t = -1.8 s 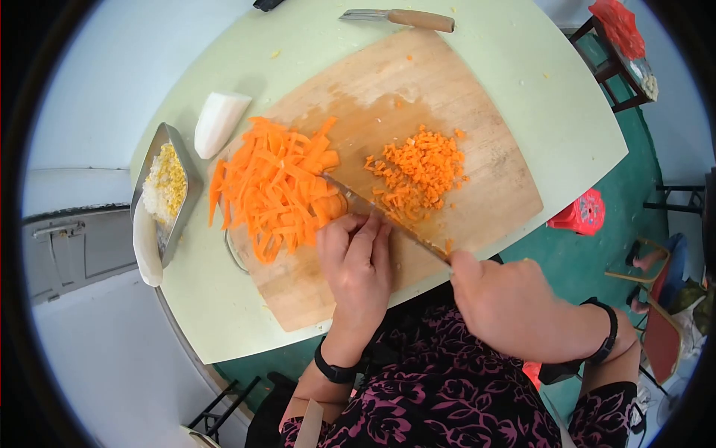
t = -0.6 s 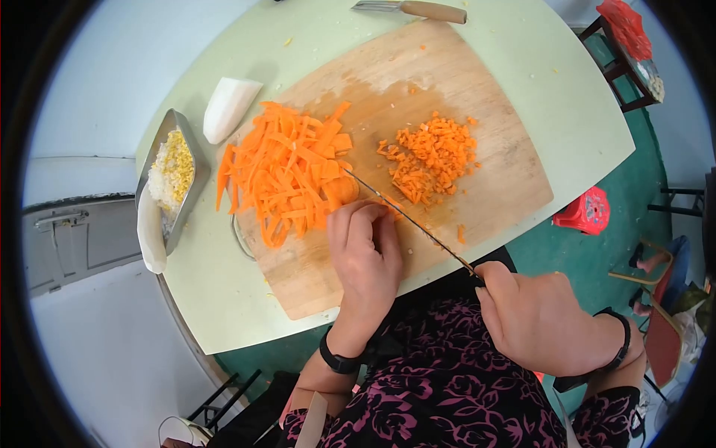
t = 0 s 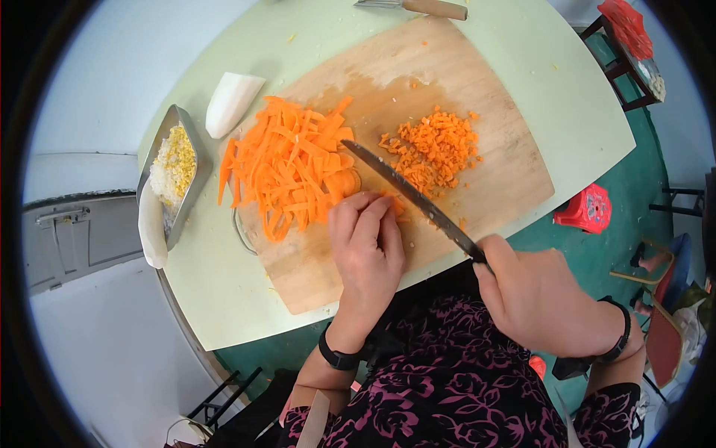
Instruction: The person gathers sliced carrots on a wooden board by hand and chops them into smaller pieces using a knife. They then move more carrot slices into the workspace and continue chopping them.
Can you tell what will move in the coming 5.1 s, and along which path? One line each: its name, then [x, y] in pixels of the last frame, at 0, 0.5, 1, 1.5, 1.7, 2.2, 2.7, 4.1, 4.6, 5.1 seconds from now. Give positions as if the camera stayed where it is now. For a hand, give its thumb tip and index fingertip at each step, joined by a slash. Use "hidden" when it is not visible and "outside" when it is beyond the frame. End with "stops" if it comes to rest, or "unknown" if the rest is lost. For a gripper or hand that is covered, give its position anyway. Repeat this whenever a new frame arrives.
black kitchen knife with teal handle: [436, 217] [419, 228] [434, 223] [453, 216] [462, 212] [502, 174] [497, 179] [455, 224] [450, 228] [442, 247]
small bunch of carrot slices: [389, 206] [390, 205] hidden hidden hidden [386, 213] [372, 223] [382, 208] stops
right hand: [482, 277]/[497, 273] [469, 287]/[477, 273] unknown

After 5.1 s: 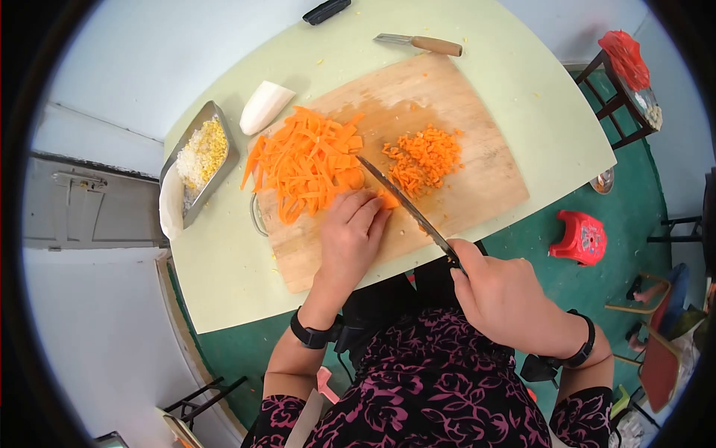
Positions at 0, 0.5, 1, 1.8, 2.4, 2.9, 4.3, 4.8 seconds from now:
black kitchen knife with teal handle: [423, 223] [413, 225] [417, 231] [419, 222] [423, 212] [411, 230] [413, 229] [424, 202]
left hand: [383, 210]/[378, 201] [380, 214]/[382, 201] [381, 217]/[383, 201] [380, 213]/[382, 205] [379, 211]/[380, 207] [377, 218]/[379, 208] [369, 228]/[372, 223] [378, 226]/[381, 220]
right hand: [455, 277]/[461, 252] [466, 289]/[454, 247] [472, 291]/[461, 248] [468, 272]/[465, 249] [465, 264]/[468, 245] [464, 278]/[459, 251] [465, 278]/[463, 259] [460, 235]/[461, 225]

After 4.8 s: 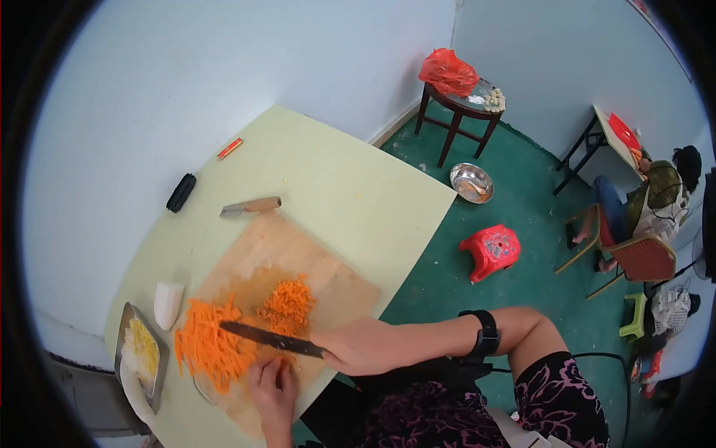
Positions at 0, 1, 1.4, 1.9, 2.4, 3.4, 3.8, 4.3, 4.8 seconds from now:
black kitchen knife with teal handle: [291, 344] [308, 314] [308, 311] [321, 299] [306, 324] [282, 327] [282, 321] [277, 327] [272, 325]
left hand: [281, 368]/[279, 364] [277, 341]/[261, 336] [279, 340]/[261, 333] [278, 346]/[268, 346] [289, 337]/[273, 332] [283, 339]/[275, 337] [277, 331]/[274, 326] stops
right hand: [327, 353]/[327, 345] [327, 331]/[316, 318] [326, 328]/[320, 317] [340, 318]/[336, 316] [336, 342]/[328, 330] [312, 342]/[314, 331] [308, 338]/[304, 321] [306, 344]/[299, 323] [300, 344]/[295, 322]

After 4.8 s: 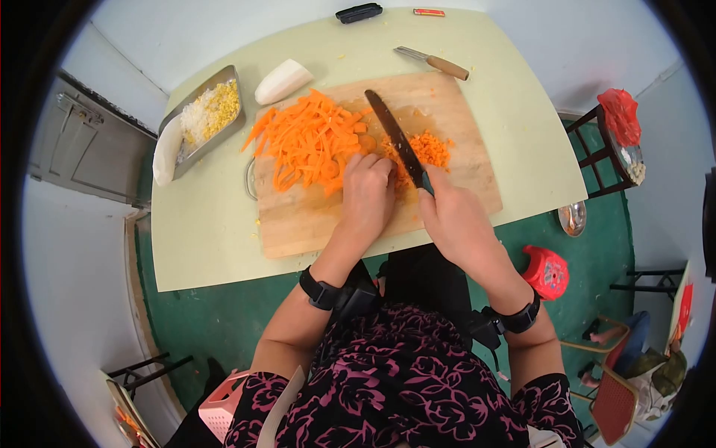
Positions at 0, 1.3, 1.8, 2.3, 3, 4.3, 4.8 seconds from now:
black kitchen knife with teal handle: [408, 158] [411, 156] [432, 142] [417, 175] [432, 159] [438, 153] [433, 151]
bunch of carrot strips: hidden [344, 176] [344, 176] [358, 182] [362, 177] [382, 181] [378, 176]
left hand: [389, 172]/[392, 168] [374, 195]/[373, 187] [394, 169]/[397, 162] [354, 199]/[349, 186] [354, 186]/[349, 174] [372, 170]/[373, 167] [377, 186]/[374, 176]
right hand: [424, 194]/[430, 173] [424, 196]/[432, 175] [444, 178]/[445, 160] [437, 204]/[429, 199] [446, 192]/[439, 190] [448, 178]/[441, 176] [446, 179]/[441, 177]

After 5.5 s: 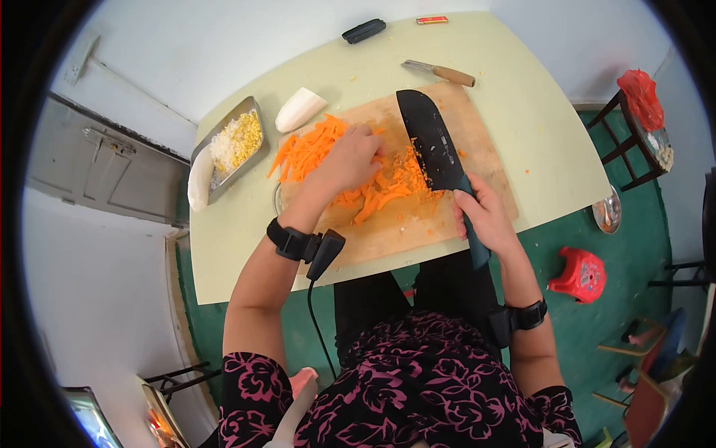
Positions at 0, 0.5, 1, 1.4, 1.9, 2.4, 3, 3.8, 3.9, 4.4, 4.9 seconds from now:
left hand: [376, 161]/[377, 154] [354, 164]/[349, 159] [349, 194]/[347, 186] [333, 177]/[328, 168] [334, 148]/[334, 136] [352, 157]/[351, 152] [361, 172]/[361, 163] [361, 147]/[360, 143] [360, 148]/[360, 145] [356, 149]/[357, 144] [328, 140]/[332, 140]

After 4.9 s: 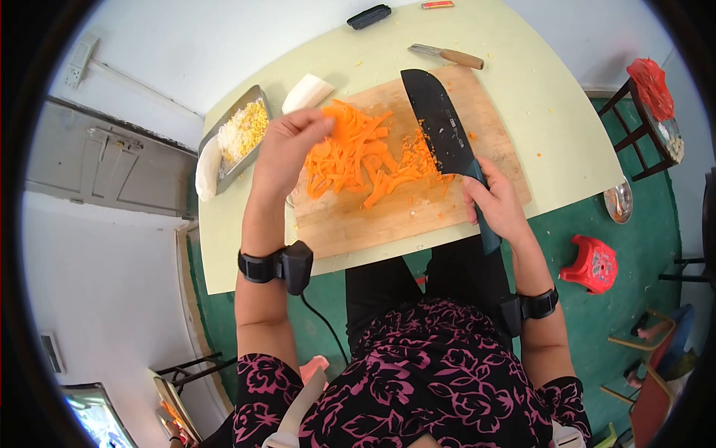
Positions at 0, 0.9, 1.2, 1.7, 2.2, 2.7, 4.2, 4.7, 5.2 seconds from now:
black kitchen knife with teal handle: [452, 149] [451, 149] [450, 149] [433, 167] [416, 163] [422, 170] [473, 148] stops
bunch of carrot strips: [386, 185] [390, 182] [399, 172] [408, 172] [413, 174] [412, 175] [390, 184] stops
left hand: [334, 123]/[338, 123] [401, 170]/[396, 166] [397, 178]/[397, 169] [405, 180]/[407, 172] [403, 180]/[407, 173] [396, 185]/[405, 174] [375, 112]/[375, 110] [380, 117]/[377, 115] [378, 122]/[373, 115]
right hand: [466, 180]/[459, 164] [466, 180]/[458, 164] [465, 180]/[458, 163] [448, 207]/[452, 185] [437, 227]/[434, 172] [438, 231]/[440, 176] [484, 178]/[490, 142] stops

